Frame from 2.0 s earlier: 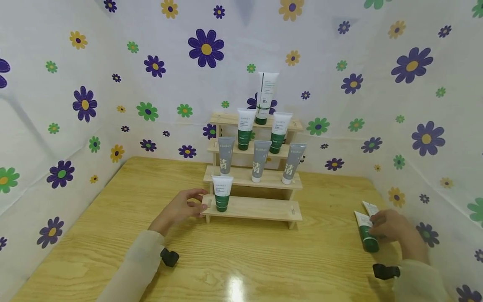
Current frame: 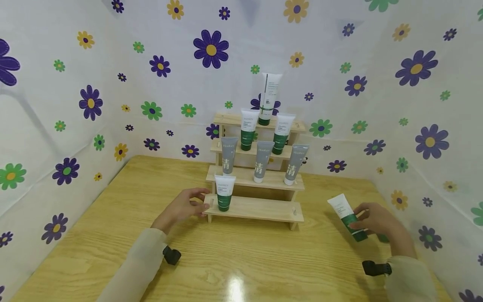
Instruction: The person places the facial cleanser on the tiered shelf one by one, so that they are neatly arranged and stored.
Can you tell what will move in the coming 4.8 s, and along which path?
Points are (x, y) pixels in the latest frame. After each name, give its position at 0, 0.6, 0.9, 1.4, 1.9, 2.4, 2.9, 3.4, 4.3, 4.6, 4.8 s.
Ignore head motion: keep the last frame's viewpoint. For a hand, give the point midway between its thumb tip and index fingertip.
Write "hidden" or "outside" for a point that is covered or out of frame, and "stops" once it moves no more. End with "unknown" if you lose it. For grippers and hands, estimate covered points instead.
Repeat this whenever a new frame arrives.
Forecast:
white and green facial cleanser tube: (348, 217) (328, 199) (322, 194) (315, 191) (302, 192) (291, 192) (282, 190) (272, 190) (263, 189) stops
right hand: (349, 217) (331, 202) (324, 198) (317, 194) (304, 195) (294, 195) (285, 194) (276, 192) (265, 192) (263, 193) (262, 194)

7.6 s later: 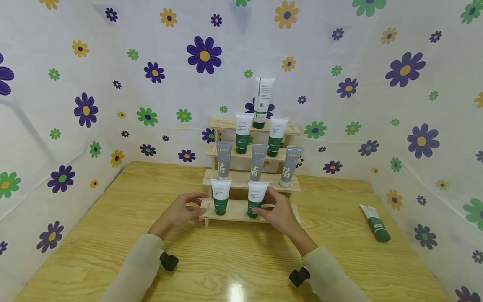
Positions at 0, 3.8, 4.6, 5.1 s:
white and green facial cleanser tube: (375, 223) (370, 218) (348, 207) (339, 202)
right hand: (256, 200) (363, 213) (344, 203) (335, 198)

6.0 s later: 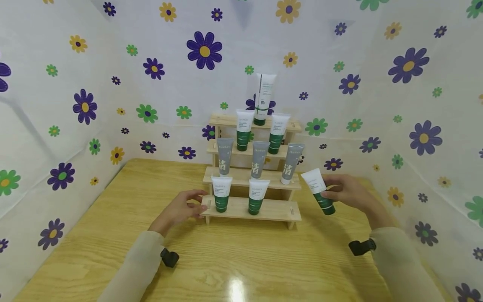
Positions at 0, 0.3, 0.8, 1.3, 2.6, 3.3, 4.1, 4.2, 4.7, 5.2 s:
white and green facial cleanser tube: (319, 191) (315, 190) (308, 190) (301, 192) (292, 194) (291, 196) stops
right hand: (317, 187) (313, 186) (308, 186) (301, 189) (294, 189) (292, 192) stops

